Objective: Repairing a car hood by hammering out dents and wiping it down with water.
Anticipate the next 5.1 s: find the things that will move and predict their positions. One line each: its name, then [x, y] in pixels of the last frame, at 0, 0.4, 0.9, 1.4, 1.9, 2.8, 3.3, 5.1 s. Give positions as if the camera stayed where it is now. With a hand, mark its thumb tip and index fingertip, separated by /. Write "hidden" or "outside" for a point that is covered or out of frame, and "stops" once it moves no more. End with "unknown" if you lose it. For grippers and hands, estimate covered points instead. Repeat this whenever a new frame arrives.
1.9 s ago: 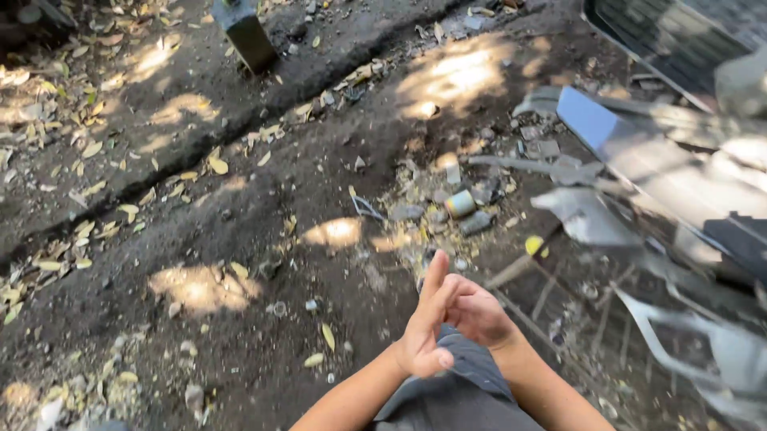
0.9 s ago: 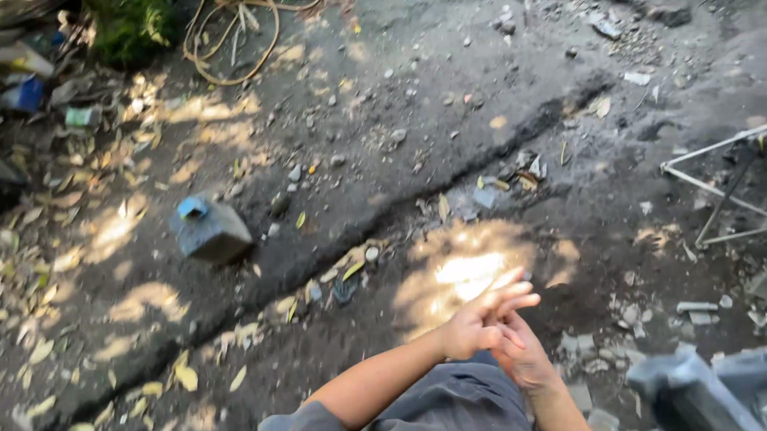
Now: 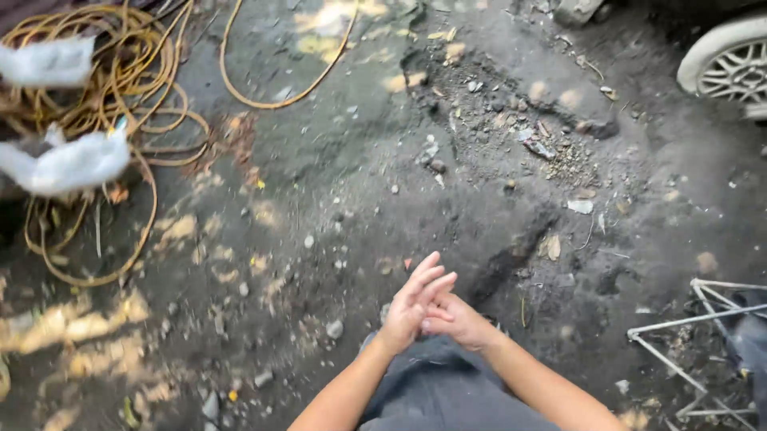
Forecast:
left hand: [421, 306]/[441, 267] [408, 28]/[427, 28] outside outside outside outside outside outside
right hand: [425, 322]/[417, 300] [415, 95]/[409, 90] outside outside outside outside outside outside

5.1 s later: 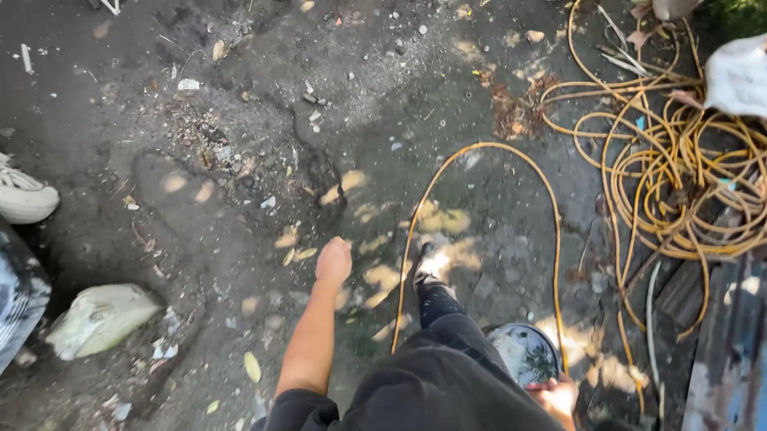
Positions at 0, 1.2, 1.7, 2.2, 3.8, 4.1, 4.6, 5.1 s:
black bucket: [524, 357] hidden hidden outside hidden outside outside outside
left hand: [346, 247]/[340, 251] outside outside outside outside outside outside outside

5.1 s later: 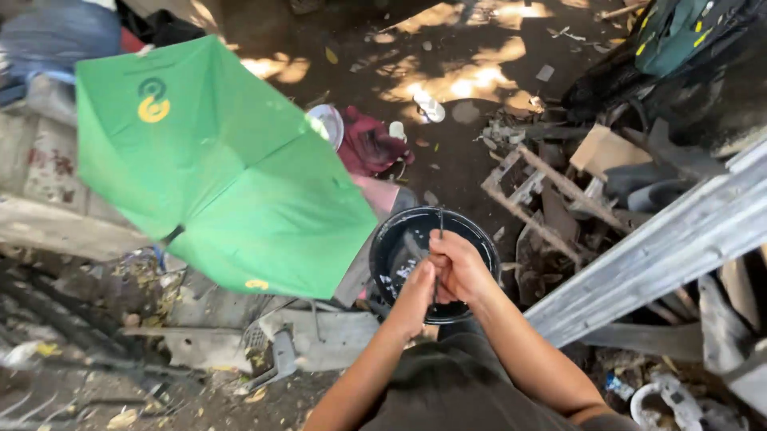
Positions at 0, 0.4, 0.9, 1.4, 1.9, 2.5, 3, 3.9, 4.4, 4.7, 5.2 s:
black bucket: [431, 263] [486, 76] [542, 1] [586, 4] outside outside outside outside outside outside outside
left hand: [432, 269]/[448, 264] [489, 78]/[498, 91] [559, 4]/[554, 23] outside outside outside outside outside outside outside outside
right hand: [437, 240]/[438, 243] [511, 45]/[504, 50] [569, 9]/[564, 14] [631, 6]/[621, 9] outside/[653, 7] outside outside outside outside outside outside

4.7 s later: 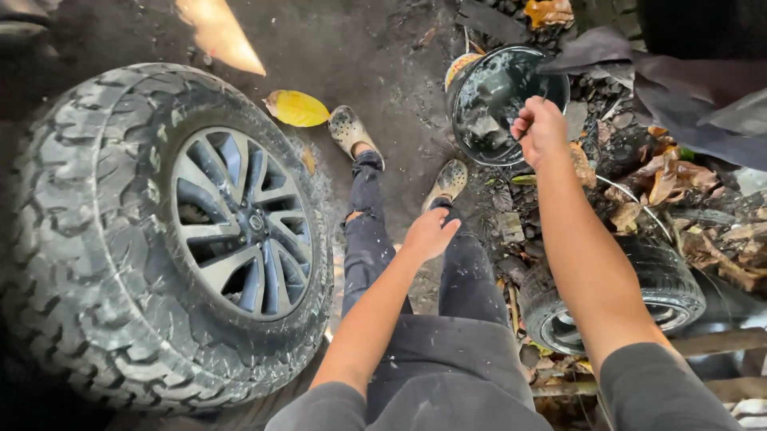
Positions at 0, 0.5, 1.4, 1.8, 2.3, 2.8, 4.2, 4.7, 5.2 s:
grey cloth rag: [485, 123] [480, 122] [471, 116] [586, 261] outside outside outside outside outside
left hand: [457, 223]/[446, 215] [485, 172]/[472, 153] [455, 174]/[444, 152] [487, 153]/[483, 143] outside outside outside outside outside
right hand: [531, 98]/[532, 101] [538, 118]/[544, 101] [471, 130]/[478, 122] [552, 257]/[565, 223] outside outside outside outside outside

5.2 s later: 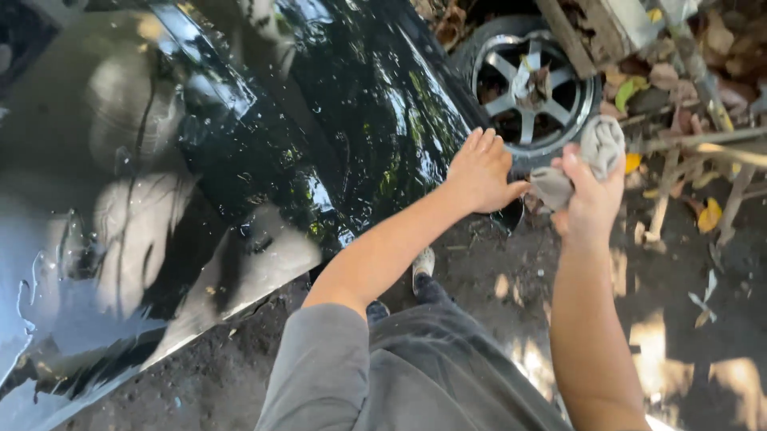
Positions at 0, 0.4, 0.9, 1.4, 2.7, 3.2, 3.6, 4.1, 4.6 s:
grey cloth rag: [584, 162] [597, 159] [388, 181] [256, 297] [346, 273] [349, 276] [396, 276] [182, 236] [27, 254]
left hand: [525, 175]/[495, 139] [402, 70]/[358, 37] [221, 266]/[161, 264] [57, 384]/[7, 407] [264, 308]/[216, 258] [260, 313]/[217, 263] [242, 315]/[206, 264] [155, 262]/[105, 247] [100, 337]/[53, 321]
right hand: [569, 152]/[602, 126] [579, 156]/[623, 125] [383, 186]/[396, 141] [246, 301]/[245, 270] [345, 290]/[344, 271] [366, 278]/[359, 268] [412, 288]/[399, 276] [184, 235]/[182, 219] [47, 279]/[58, 271]

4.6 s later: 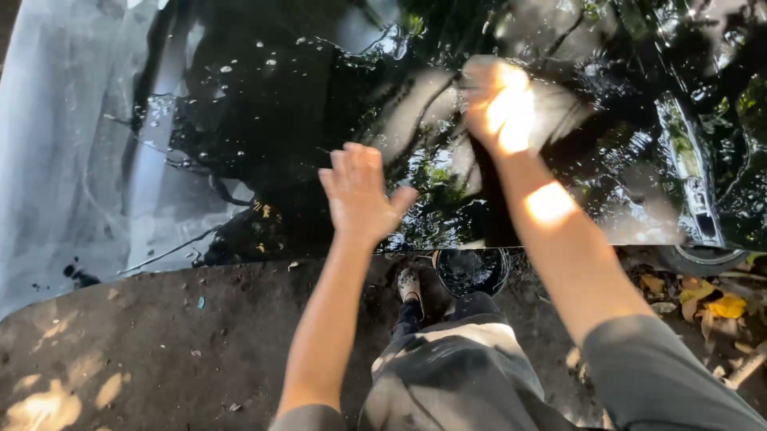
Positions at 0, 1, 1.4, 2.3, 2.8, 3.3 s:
grey cloth rag: [482, 74] outside [335, 68] [736, 114] [634, 153] [587, 203]
left hand: [407, 189]/[365, 149] [467, 210]/[433, 158] [467, 213]/[435, 162] [453, 213]/[424, 164] [456, 206]/[426, 160] [439, 203]/[425, 167]
right hand: [467, 107]/[479, 106] [617, 8]/outside [348, 76]/[339, 69] [723, 127]/[723, 117] [623, 172]/[621, 175] [579, 223]/[577, 214]

